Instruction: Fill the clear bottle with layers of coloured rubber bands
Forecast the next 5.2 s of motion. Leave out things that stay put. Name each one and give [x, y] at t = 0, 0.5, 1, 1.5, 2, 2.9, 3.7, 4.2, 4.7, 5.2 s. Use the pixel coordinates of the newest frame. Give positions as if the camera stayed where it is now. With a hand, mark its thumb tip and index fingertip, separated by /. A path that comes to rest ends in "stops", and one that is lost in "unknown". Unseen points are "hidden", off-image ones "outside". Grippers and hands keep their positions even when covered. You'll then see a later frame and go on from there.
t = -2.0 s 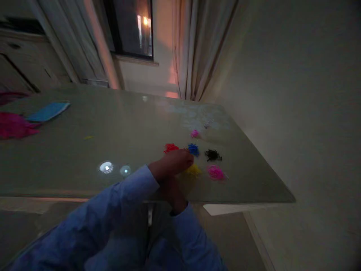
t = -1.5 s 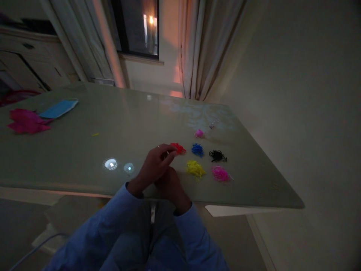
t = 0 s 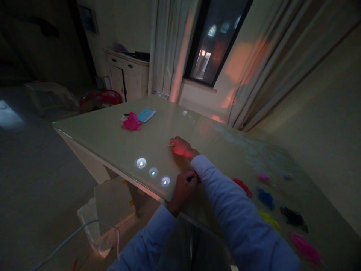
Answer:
yellow rubber band: [171, 145] hidden hidden hidden [262, 217] [281, 228] [289, 239] [283, 237] hidden hidden
left hand: [195, 180]/[198, 184] [196, 179]/[199, 183] [194, 178]/[197, 181] [193, 178]/[194, 179] [192, 177]/[192, 178] [192, 177]/[192, 177] [189, 177]/[190, 177] [190, 178]/[192, 177] [193, 180]/[193, 179] [196, 178]/[196, 180]
right hand: [173, 147]/[169, 146] [174, 147]/[172, 148] [197, 166]/[197, 165] [240, 199]/[238, 197] [261, 219]/[257, 220] [279, 232]/[277, 235] [284, 237]/[280, 233] [280, 235]/[275, 231] [310, 252]/[287, 247] [257, 230]/[254, 247]

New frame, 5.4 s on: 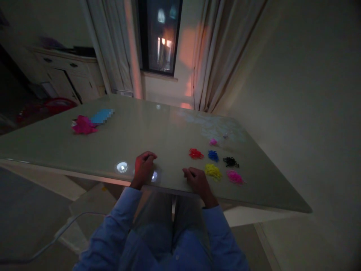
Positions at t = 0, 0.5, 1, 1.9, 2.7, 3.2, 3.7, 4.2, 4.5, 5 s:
small clear bottle: [225, 139] [225, 139] [225, 139] [234, 136] [226, 131] [181, 150] [160, 157] [159, 156] [171, 143] [172, 142]
left hand: [153, 157]/[156, 158] [153, 157]/[157, 158] [153, 157]/[156, 158] [153, 158]/[155, 158] [153, 158]/[156, 159] [162, 162]/[160, 153] [163, 162]/[159, 154] [165, 158]/[161, 151] [176, 146]/[174, 139] [174, 145]/[174, 138]
right hand: [184, 169]/[186, 180] [185, 169]/[187, 180] [185, 170]/[187, 180] [224, 137]/[233, 130] [217, 131]/[224, 127] [173, 154]/[179, 146] [164, 162]/[169, 147] [205, 159]/[204, 151] [203, 158]/[201, 149] [197, 157]/[195, 152]

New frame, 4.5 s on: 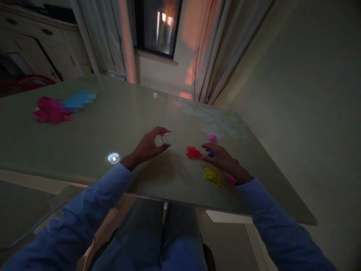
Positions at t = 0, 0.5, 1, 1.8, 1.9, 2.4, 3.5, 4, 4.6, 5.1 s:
small clear bottle: [164, 139] [166, 137] [170, 140] [170, 140] [171, 140] [171, 140] [176, 148] stops
pinch of red rubber bands: hidden hidden hidden hidden [199, 149] [197, 143] [189, 145] [185, 144] stops
left hand: [169, 144]/[168, 135] [168, 142]/[168, 133] [169, 144]/[170, 135] [170, 145]/[171, 135] [170, 145]/[171, 136] [171, 146]/[172, 136] [175, 152]/[178, 144] stops
right hand: [201, 157]/[200, 147] [195, 156]/[192, 150] [196, 154]/[193, 152] [199, 150]/[195, 150] [199, 148]/[196, 149] [196, 144]/[196, 146] [191, 144]/[190, 149] [186, 144]/[182, 146] [188, 143]/[183, 140] [187, 143]/[187, 143]

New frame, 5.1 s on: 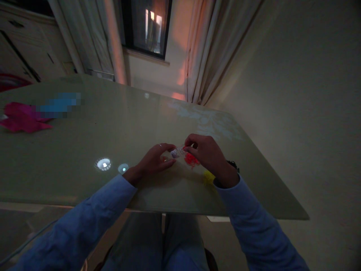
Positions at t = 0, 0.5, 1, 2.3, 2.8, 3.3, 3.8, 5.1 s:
small clear bottle: [174, 154] [173, 151] [174, 148] [224, 153] [215, 151] [212, 151] stops
left hand: [174, 160]/[175, 150] [175, 159]/[175, 148] [177, 158]/[171, 134] [184, 158]/[188, 152] [184, 156]/[186, 159] [185, 154]/[186, 155] [188, 150]/[187, 152] [185, 152]/[185, 155]
right hand: [185, 149]/[185, 149] [188, 148]/[188, 147] [173, 156]/[184, 139] [222, 155]/[225, 144] [212, 153]/[216, 142] [208, 154]/[212, 144] [208, 153]/[211, 143] [205, 154]/[209, 144]

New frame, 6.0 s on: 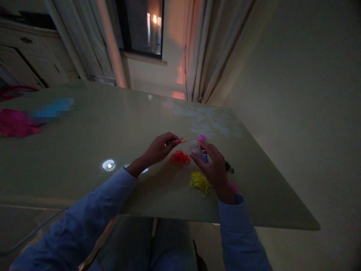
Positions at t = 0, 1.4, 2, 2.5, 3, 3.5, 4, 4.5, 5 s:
small clear bottle: [196, 150] [193, 151] [192, 151] [192, 151] [195, 149] [176, 148] [157, 139] [159, 142] [160, 142]
red rubber band: [181, 141] [188, 149] hidden hidden hidden hidden hidden hidden hidden
left hand: [181, 141]/[179, 144] [187, 148]/[188, 148] [186, 145]/[191, 141] [186, 142]/[187, 138] [192, 168]/[192, 145] [178, 157]/[176, 143] [159, 145]/[158, 135] [160, 146]/[160, 137] [161, 146]/[161, 137]
right hand: [191, 154]/[195, 143] [190, 155]/[191, 144] [188, 156]/[189, 144] [188, 156]/[191, 144] [190, 156]/[194, 143] [190, 156]/[195, 140] [191, 157]/[188, 149] [191, 161]/[187, 157] [191, 158]/[188, 157]

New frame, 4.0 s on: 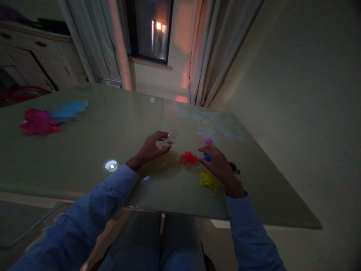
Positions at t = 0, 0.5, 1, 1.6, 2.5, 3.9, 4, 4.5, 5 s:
small clear bottle: [168, 140] [170, 143] [171, 143] [171, 143] [173, 146] [176, 148] stops
small bunch of red rubber bands: hidden hidden hidden [197, 155] [199, 145] [189, 140] [190, 139] [189, 140] [187, 142]
left hand: [170, 146]/[169, 136] [171, 147]/[171, 138] [171, 147]/[171, 138] [172, 147]/[172, 138] [174, 150]/[174, 141] [177, 153]/[178, 144] stops
right hand: [198, 158]/[196, 151] [198, 162]/[194, 159] [198, 159]/[195, 158] [197, 156]/[195, 156] [198, 145]/[198, 146] [189, 139]/[190, 140] [190, 138]/[190, 139] [190, 140]/[189, 141] [187, 143]/[188, 144]

